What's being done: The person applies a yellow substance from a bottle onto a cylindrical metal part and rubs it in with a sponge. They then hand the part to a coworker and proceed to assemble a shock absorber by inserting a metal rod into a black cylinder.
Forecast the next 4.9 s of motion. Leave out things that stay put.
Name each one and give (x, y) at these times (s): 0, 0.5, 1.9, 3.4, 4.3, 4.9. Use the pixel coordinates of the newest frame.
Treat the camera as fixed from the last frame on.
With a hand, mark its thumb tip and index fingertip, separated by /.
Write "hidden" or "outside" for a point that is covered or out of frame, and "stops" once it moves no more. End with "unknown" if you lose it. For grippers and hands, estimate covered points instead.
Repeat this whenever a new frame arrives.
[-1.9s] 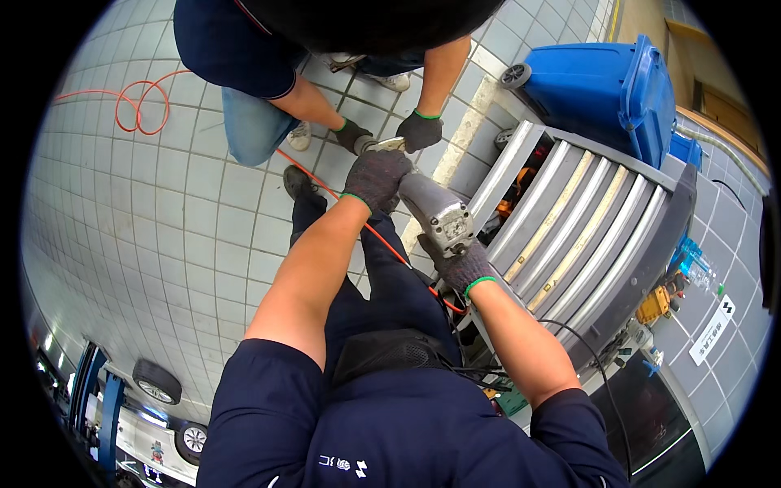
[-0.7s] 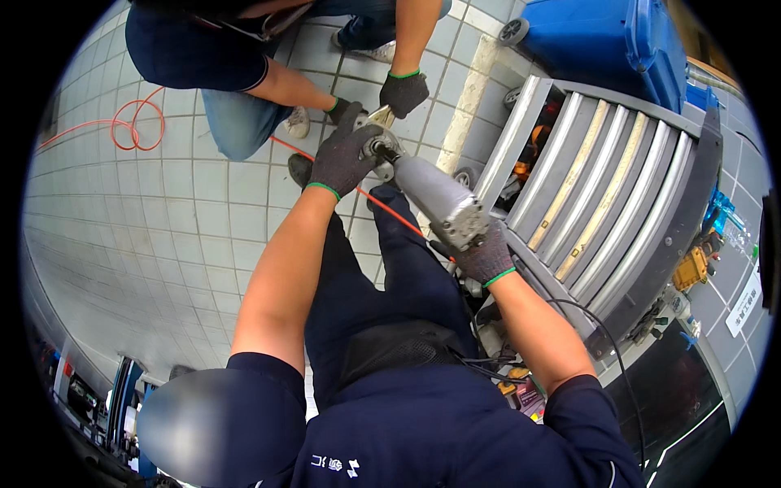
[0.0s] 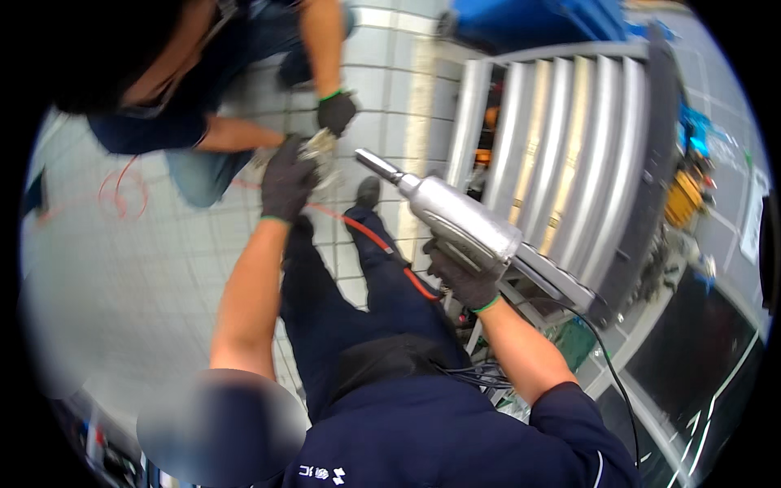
silver pneumatic impact wrench: (461, 223) (631, 333) (632, 283) (651, 285) (645, 290) (645, 290)
orange air hose: (372, 237) (438, 290) (478, 292) (506, 290) (459, 256) (459, 256)
aluminium shock top mount: (320, 159) (334, 181) (311, 155) (314, 152) (444, 174) hidden
left hand: (311, 175)/(313, 163) (305, 169)/(304, 160) (284, 159)/(273, 153) (292, 166)/(281, 160) (521, 171)/(525, 162) (645, 264)/(647, 255)
right hand: (432, 257)/(433, 239) (640, 346)/(643, 326) (641, 299)/(629, 295) (665, 295)/(672, 287) (641, 244)/(662, 236) (711, 395)/(715, 392)

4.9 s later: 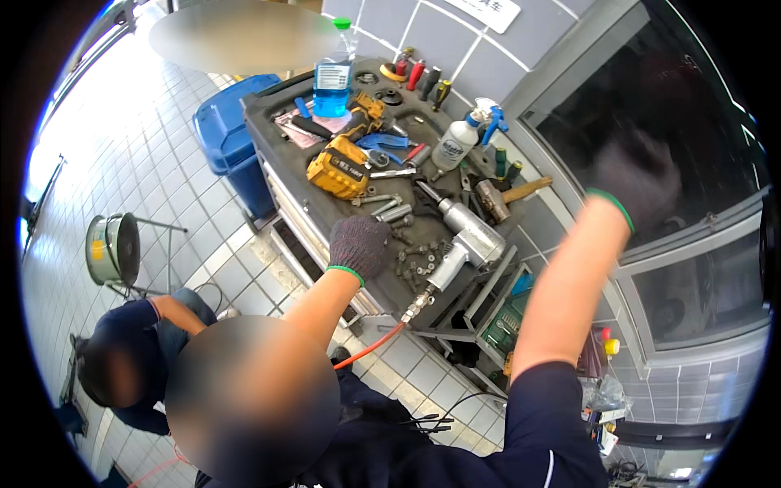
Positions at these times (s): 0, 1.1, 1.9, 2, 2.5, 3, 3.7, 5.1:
aluminium shock top mount: hidden (217, 414) (236, 428) (242, 422) (246, 425) (224, 398) hidden hidden
left hand: (385, 242)/(383, 233) (223, 428)/(200, 417) (227, 437)/(225, 427) (232, 431)/(232, 421) (241, 435)/(235, 423) (291, 480)/(282, 471) (304, 468)/(296, 456) (559, 433)/(555, 425)
right hand: (667, 149)/(661, 141) (339, 367)/(313, 333) (314, 467)/(294, 445) (323, 468)/(306, 447) (351, 448)/(340, 425) (401, 425)/(397, 404) (514, 452)/(514, 447) (615, 438)/(615, 439)

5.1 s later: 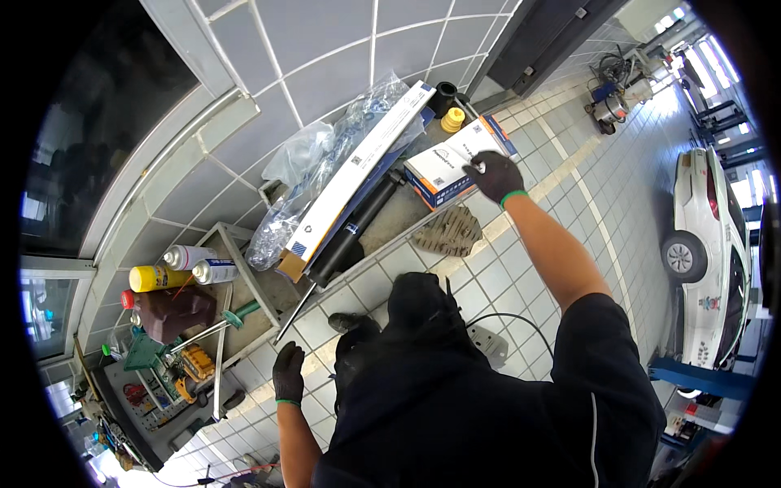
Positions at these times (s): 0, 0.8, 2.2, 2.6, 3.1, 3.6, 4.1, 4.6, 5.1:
yellow ribbed bump stop: (453, 120) (445, 113) (454, 456) (364, 472) outside outside outside outside outside
glossy black dust sleeve: (443, 98) (443, 98) (412, 428) outside outside outside outside (404, 470) (408, 461)
left hand: (300, 352)/(293, 341) (365, 330)/(353, 330) (461, 466)/(403, 482) outside outside outside outside outside outside
right hand: (466, 167)/(475, 160) (450, 123)/(451, 106) (463, 455)/(430, 448) (384, 475)/(345, 473) outside outside outside outside outside

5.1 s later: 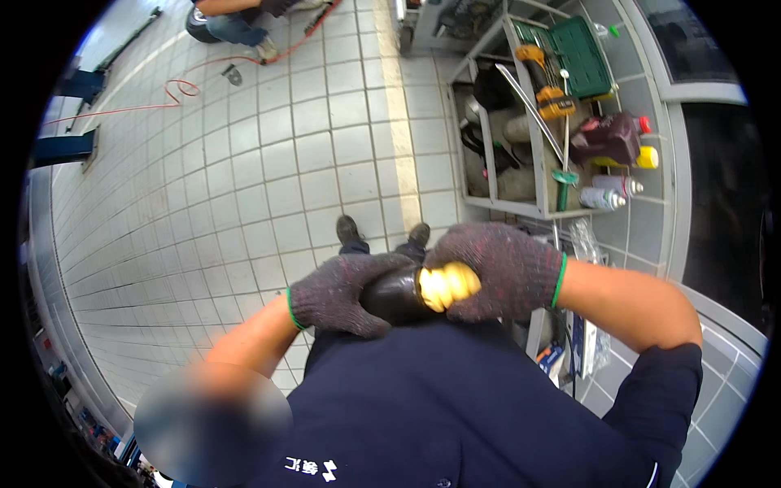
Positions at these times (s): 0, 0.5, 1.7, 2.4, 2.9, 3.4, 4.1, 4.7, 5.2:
yellow ribbed bump stop: (447, 285) (432, 248) (424, 151) (443, 89) (425, 91) (416, 99) (387, 38) (326, 17) outside
glossy black dust sleeve: (394, 294) (376, 265) (395, 189) (337, 114) (323, 99) (354, 112) (267, 84) (212, 40) outside
left hand: (385, 333)/(410, 263) (356, 311)/(385, 238) (414, 219)/(397, 145) (350, 123)/(328, 52) (312, 98)/(302, 31) (331, 108)/(336, 42) (274, 57)/(254, 44) (205, 13)/(195, 20) outside
right hand: (459, 312)/(437, 266) (426, 281)/(408, 212) (422, 139)/(376, 99) (421, 52)/(428, 9) (394, 38)/(398, 16) (383, 61)/(398, 19) (358, 6)/outside outside outside

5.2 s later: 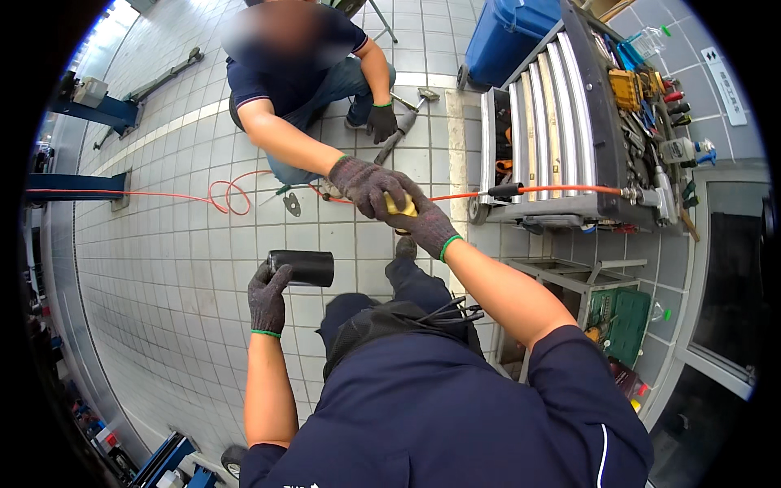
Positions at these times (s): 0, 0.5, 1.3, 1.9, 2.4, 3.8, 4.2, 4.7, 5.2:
yellow ribbed bump stop: (400, 205) (353, 118) stops
glossy black dust sleeve: (300, 268) (303, 205) (361, 112) stops
worn shock absorber: (395, 137) (395, 137) (395, 137) (395, 137) (395, 137) (400, 128) (407, 150) (414, 165) (421, 163)
dirty grey dust sleeve: (406, 121) (406, 121) (406, 121) (406, 121) (406, 121) (415, 133) (403, 179) (412, 170) (420, 170)
left hand: (288, 268)/(288, 263) (285, 192)/(290, 191) (297, 185)/(300, 185) (282, 233)/(275, 230) (338, 218)/(328, 211) (407, 125)/(397, 121) (419, 134)/(417, 125) (425, 148)/(423, 142) (432, 148)/(431, 136)
right hand: (386, 218)/(391, 195) (376, 171)/(389, 165) (436, 184)/(455, 173) (588, 218)/(602, 214) (611, 196)/(629, 192) (555, 219)/(568, 217) (537, 205)/(550, 201) (409, 172)/(416, 157) (412, 168)/(419, 162)

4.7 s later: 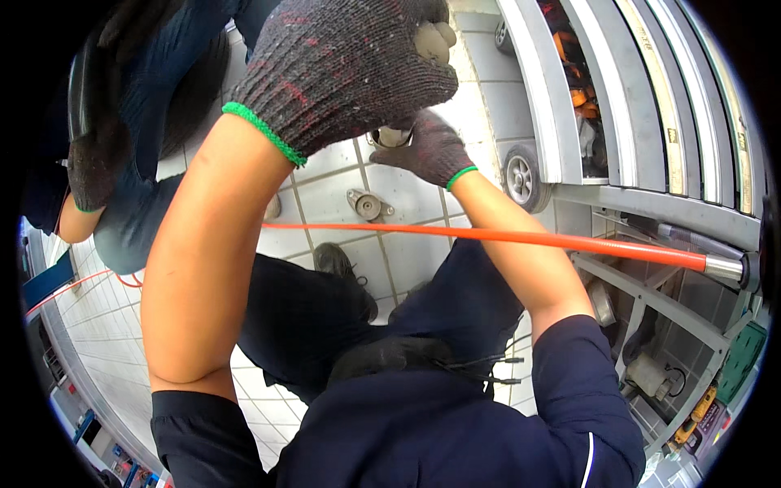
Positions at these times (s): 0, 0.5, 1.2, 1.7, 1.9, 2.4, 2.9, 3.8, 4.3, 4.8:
worn shock absorber: (393, 129) (413, 116) (420, 96) (418, 80) (456, 21) (389, 34) outside (452, 125) (424, 66) (424, 66)
dirty grey dust sleeve: (392, 138) (408, 134) (412, 120) (405, 120) (401, 122) (392, 126) (385, 98) (401, 136) (437, 135) (388, 138)
left hand: (424, 58)/(412, 38) (451, 57)/(435, 17) (484, 24)/(468, 1) (460, 0)/outside (465, 23)/outside outside unknown
right hand: (384, 152)/(395, 108) (391, 137)/(404, 119) (394, 118)/(416, 96) (396, 112)/(408, 94) (397, 121)/(404, 108) (383, 134)/(401, 106) (377, 111)/(384, 101) (456, 195)/(466, 199) (417, 142)/(443, 85) (366, 136)/(388, 70)

